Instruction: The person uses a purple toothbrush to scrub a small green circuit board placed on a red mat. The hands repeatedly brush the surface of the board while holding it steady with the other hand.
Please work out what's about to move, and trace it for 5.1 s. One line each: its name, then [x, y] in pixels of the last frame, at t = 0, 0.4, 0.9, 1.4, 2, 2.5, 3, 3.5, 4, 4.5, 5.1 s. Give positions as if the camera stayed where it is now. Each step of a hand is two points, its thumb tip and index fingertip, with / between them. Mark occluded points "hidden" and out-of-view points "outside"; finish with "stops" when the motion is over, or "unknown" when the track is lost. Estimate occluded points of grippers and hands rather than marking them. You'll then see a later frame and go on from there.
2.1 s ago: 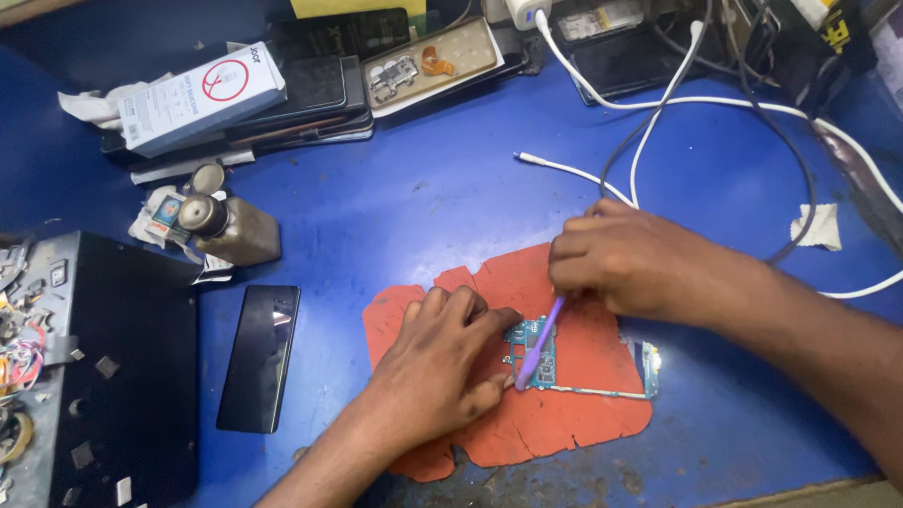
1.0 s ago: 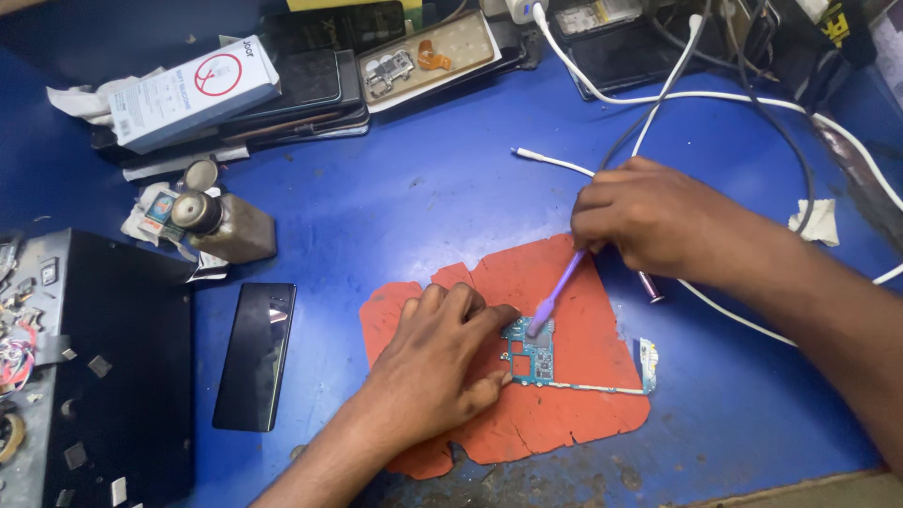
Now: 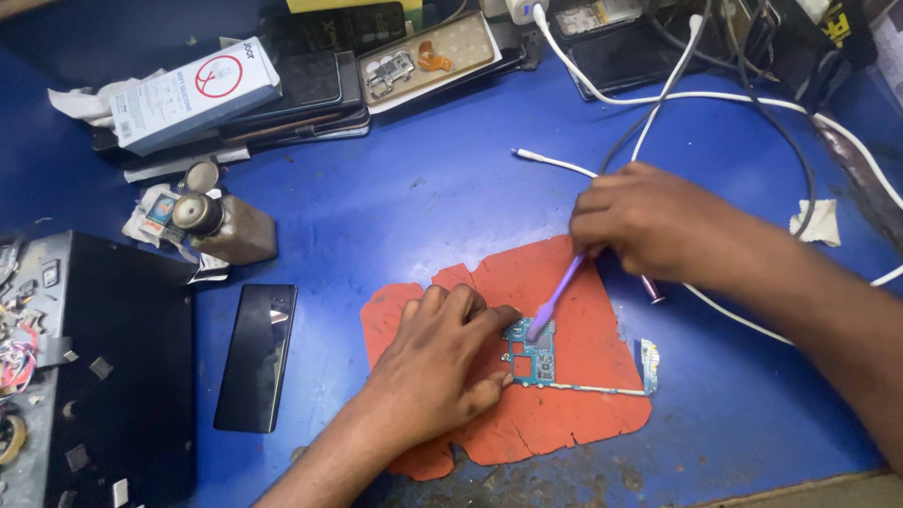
purple toothbrush: [569, 275] [557, 302] [570, 275] [558, 308] [557, 309] [567, 280] [556, 314] [569, 280] [563, 305] [565, 298] [569, 276]
right hand: [611, 257]/[581, 260] [599, 273]/[580, 275] [610, 260]/[583, 260] [601, 275]/[578, 274] [603, 277]/[577, 281] [603, 263]/[577, 265] [601, 282]/[571, 280] [603, 261]/[578, 263] [601, 275]/[586, 279] [610, 268]/[581, 271] [616, 259]/[574, 257]

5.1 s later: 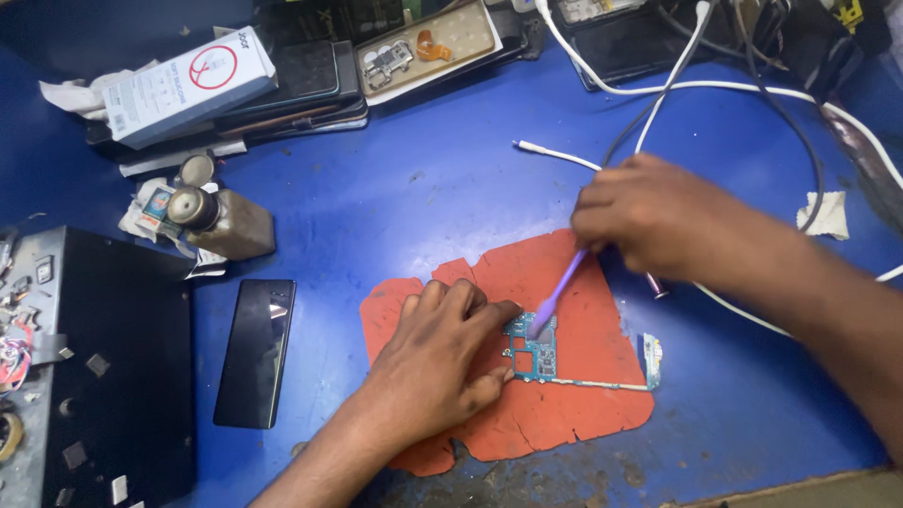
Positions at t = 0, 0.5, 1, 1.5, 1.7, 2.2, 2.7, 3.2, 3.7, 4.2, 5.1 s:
purple toothbrush: [570, 271] [564, 273] [557, 293] [576, 266] [563, 298] [571, 277] [575, 285] [563, 309] [580, 274] [561, 321] [486, 341]
left hand: [502, 381]/[513, 314] [499, 381]/[512, 313] [500, 382]/[513, 314] [502, 381]/[513, 314] [500, 382]/[513, 314] [502, 380]/[512, 313] [503, 381]/[513, 311] [500, 380]/[511, 313] [502, 382]/[512, 313] [503, 380]/[514, 312] [490, 364]/[513, 323]
right hand: [619, 254]/[575, 252] [614, 258]/[580, 259] [597, 258]/[585, 261] [615, 249]/[586, 250] [602, 264]/[585, 269] [623, 260]/[580, 258] [622, 272]/[581, 269] [614, 277]/[583, 275] [615, 262]/[586, 261] [608, 290]/[579, 284] [553, 330]/[536, 324]

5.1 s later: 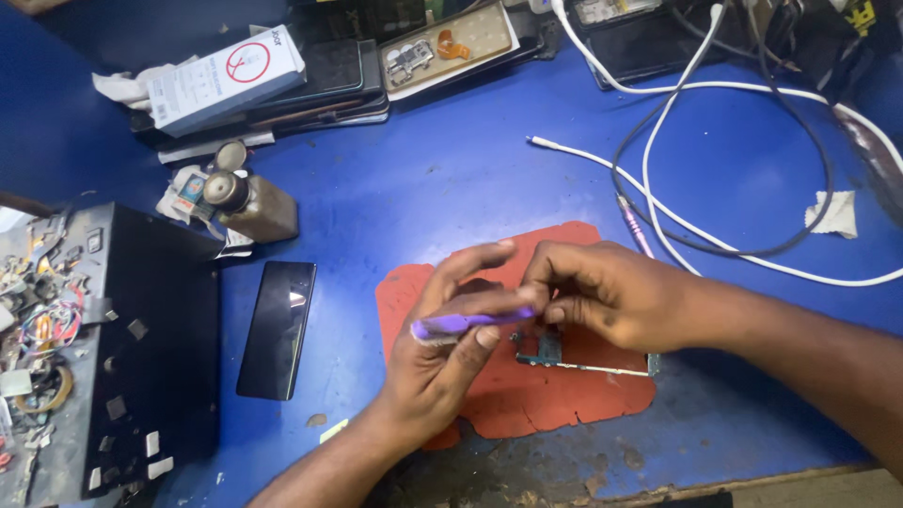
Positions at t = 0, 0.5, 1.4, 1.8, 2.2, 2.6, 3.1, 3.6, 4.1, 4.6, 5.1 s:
purple toothbrush: [494, 317] [466, 303] [480, 298] [475, 292] [475, 301] [495, 321] [485, 316] [496, 339] [492, 334] [480, 328] [502, 343]
left hand: [496, 333]/[519, 297] [463, 314]/[469, 302] [451, 323]/[479, 303] [455, 323]/[483, 306] [451, 328]/[478, 311] [462, 339]/[485, 328] [462, 337]/[492, 321] [469, 342]/[491, 328] [465, 344]/[477, 332] [458, 330]/[469, 329] [467, 339]/[478, 337]
right hand: [559, 312]/[542, 306] [586, 242]/[567, 236] [583, 291]/[538, 286] [586, 291]/[539, 280] [579, 292]/[544, 285] [575, 292]/[540, 282] [580, 300]/[533, 295] [579, 306]/[530, 305] stops

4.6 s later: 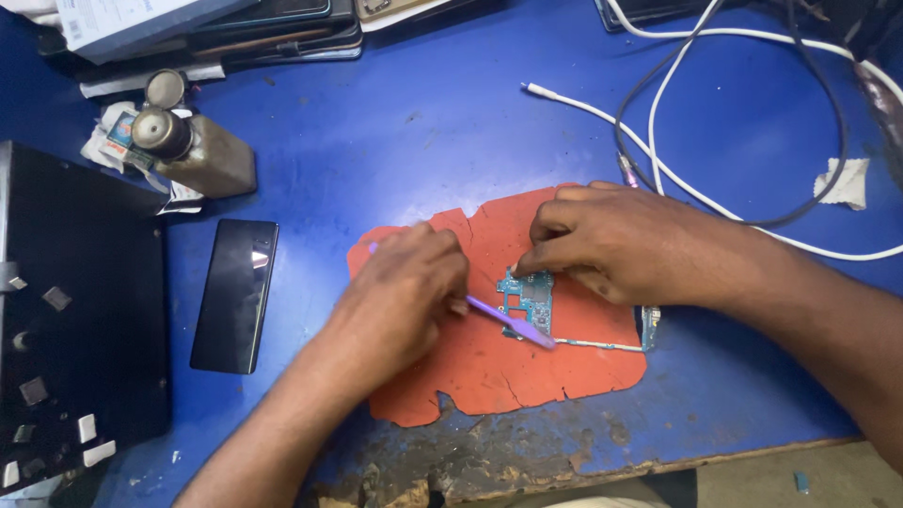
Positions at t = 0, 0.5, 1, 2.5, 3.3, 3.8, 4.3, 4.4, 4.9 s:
purple toothbrush: [466, 299] [489, 316] [480, 301] [482, 290] [459, 263] [450, 254] [461, 272] [446, 259] [470, 286]
left hand: [440, 301]/[453, 301] [450, 312]/[463, 310] [431, 304]/[457, 298] [431, 292]/[459, 282] [418, 285]/[444, 268] [416, 278]/[438, 265] [418, 280]/[448, 266] [411, 276]/[433, 265] [422, 296]/[450, 284]
right hand: [572, 275]/[519, 273] [569, 278]/[517, 273] [567, 275]/[510, 269] [569, 272]/[514, 265] [564, 261]/[512, 258] [569, 262]/[516, 253] [566, 261]/[517, 259] [564, 263]/[515, 258] [559, 266]/[509, 260]

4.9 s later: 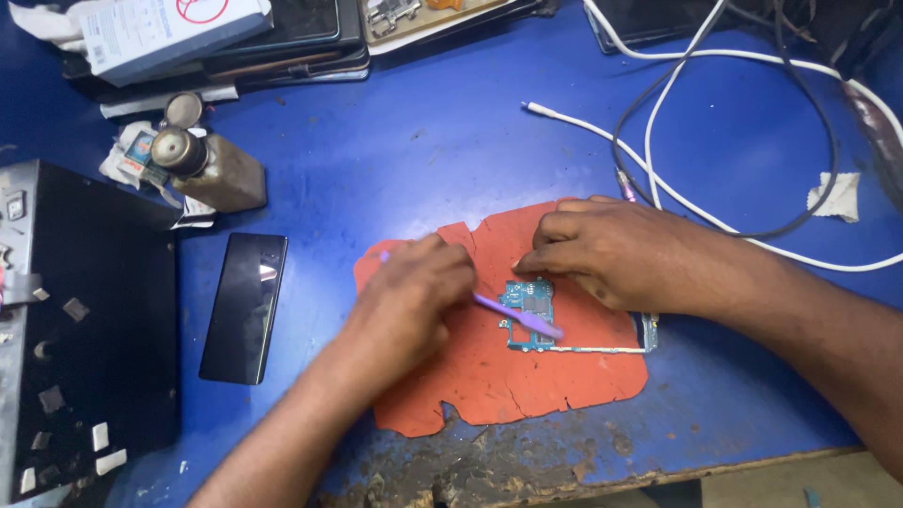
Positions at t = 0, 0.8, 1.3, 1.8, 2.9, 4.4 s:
purple toothbrush: [474, 298] [473, 293] [459, 291] [468, 292] [472, 282] [455, 272]

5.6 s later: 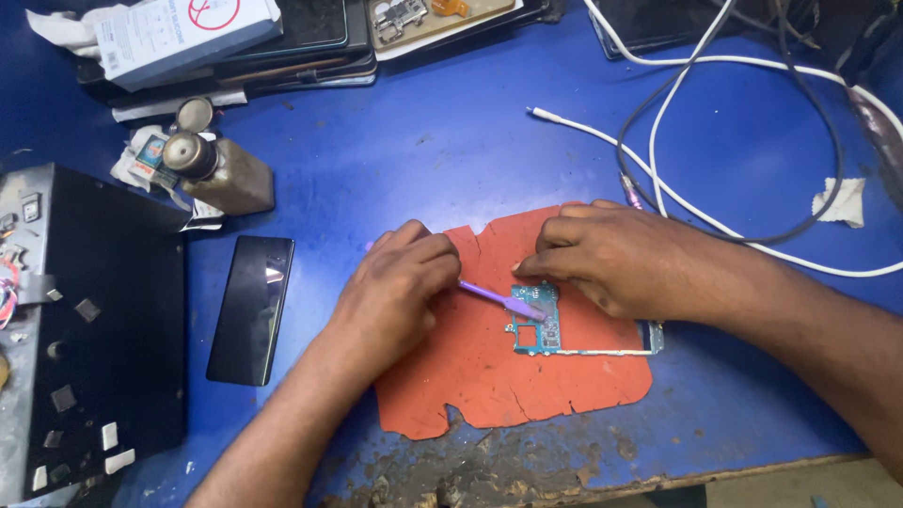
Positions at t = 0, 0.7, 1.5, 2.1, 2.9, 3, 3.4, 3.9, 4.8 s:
purple toothbrush: [460, 284] [475, 293] [471, 298] [463, 280] [471, 279] [464, 276] [480, 289] [472, 288] [464, 282]
left hand: [438, 301]/[450, 294] [440, 303]/[467, 291] [441, 315]/[466, 300] [436, 299]/[457, 286] [447, 295]/[463, 287] [443, 301]/[458, 284] [443, 301]/[468, 290] [428, 296]/[455, 284] [428, 292]/[452, 279]

